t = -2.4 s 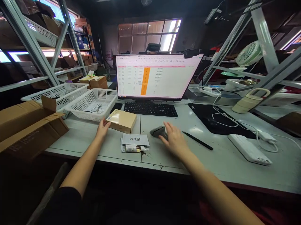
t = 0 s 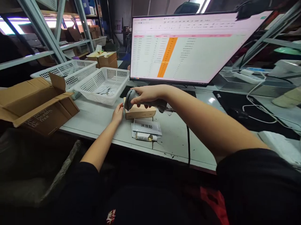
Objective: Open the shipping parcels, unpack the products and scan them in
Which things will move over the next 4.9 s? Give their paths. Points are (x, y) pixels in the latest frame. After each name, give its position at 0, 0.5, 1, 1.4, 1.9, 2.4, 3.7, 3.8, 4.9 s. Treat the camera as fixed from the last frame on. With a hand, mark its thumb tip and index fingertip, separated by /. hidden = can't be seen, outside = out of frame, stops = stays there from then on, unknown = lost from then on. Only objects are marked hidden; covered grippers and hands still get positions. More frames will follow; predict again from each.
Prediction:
beige product box: (141, 112) (139, 111) (141, 105) (143, 98) (122, 92) (122, 91) (123, 91) (122, 91) (120, 98)
gray handheld barcode scanner: (143, 101) (142, 98) (158, 107) (173, 91) (166, 133) (177, 139) (176, 140) (178, 140) (185, 133)
right hand: (131, 106)/(129, 98) (130, 106)/(129, 98) (151, 107)/(153, 106) (168, 101)/(166, 84) (167, 142)/(174, 117) (176, 147)/(184, 120) (175, 147)/(182, 121) (175, 148)/(183, 121) (181, 141)/(191, 119)

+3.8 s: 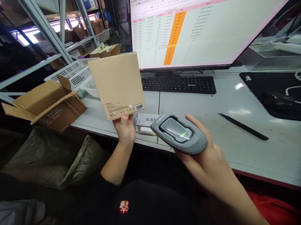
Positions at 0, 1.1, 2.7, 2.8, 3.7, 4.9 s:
beige product box: (118, 85) (119, 93) (135, 108) (136, 107) (141, 105) (128, 102)
gray handheld barcode scanner: (180, 134) (191, 126) (225, 128) (225, 128) hidden (200, 136)
left hand: (127, 111)/(115, 102) (126, 110)/(130, 113) (119, 124)/(126, 113) (119, 123)/(121, 112) (129, 119)/(122, 101) (127, 123)/(109, 102)
right hand: (177, 142)/(185, 113) (186, 135)/(198, 110) (166, 123)/(160, 102) (164, 122)/(162, 97) unknown

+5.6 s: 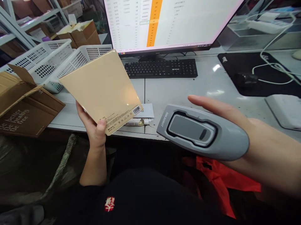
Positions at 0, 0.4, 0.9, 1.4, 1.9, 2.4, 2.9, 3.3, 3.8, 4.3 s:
beige product box: (103, 91) (103, 90) (103, 92) (106, 93) (117, 87) (116, 73) stops
gray handheld barcode scanner: (203, 132) (208, 133) (206, 127) (202, 116) (176, 106) (178, 104) stops
left hand: (106, 121)/(80, 95) (107, 122)/(80, 95) (106, 122)/(81, 96) (107, 119)/(86, 94) (107, 98)/(106, 89) (114, 85)/(110, 76) (115, 84)/(111, 73) (114, 83)/(107, 70) (116, 83)/(113, 74) (115, 83)/(109, 72)
right hand: (197, 144)/(192, 95) (200, 145)/(197, 94) (200, 144)/(200, 86) (188, 128)/(194, 82) (168, 94)/(170, 88) (193, 70)/(189, 66) (198, 71)/(193, 68) (195, 72)/(191, 67) (189, 71)/(187, 64) (199, 71)/(192, 69)

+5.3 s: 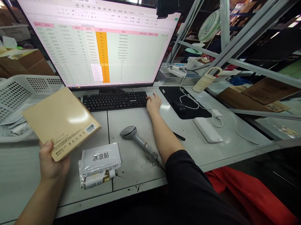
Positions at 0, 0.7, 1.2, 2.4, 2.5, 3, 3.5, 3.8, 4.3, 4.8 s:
beige product box: (62, 122) (68, 122) (70, 121) stops

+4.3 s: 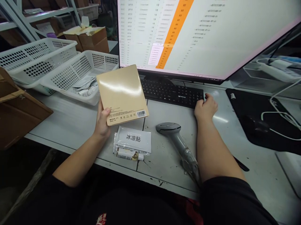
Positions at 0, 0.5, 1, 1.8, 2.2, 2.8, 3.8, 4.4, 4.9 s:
left hand: (109, 107)/(107, 94) (109, 107)/(108, 94) (110, 107)/(108, 96) (113, 110)/(112, 98) (114, 110)/(113, 98) (113, 109)/(111, 96) stops
right hand: (201, 102)/(206, 94) (201, 101)/(205, 94) (202, 101)/(207, 94) (201, 102)/(201, 95) (200, 101)/(196, 96) (197, 102)/(191, 99) (203, 105)/(208, 96) (203, 105)/(206, 97) unknown

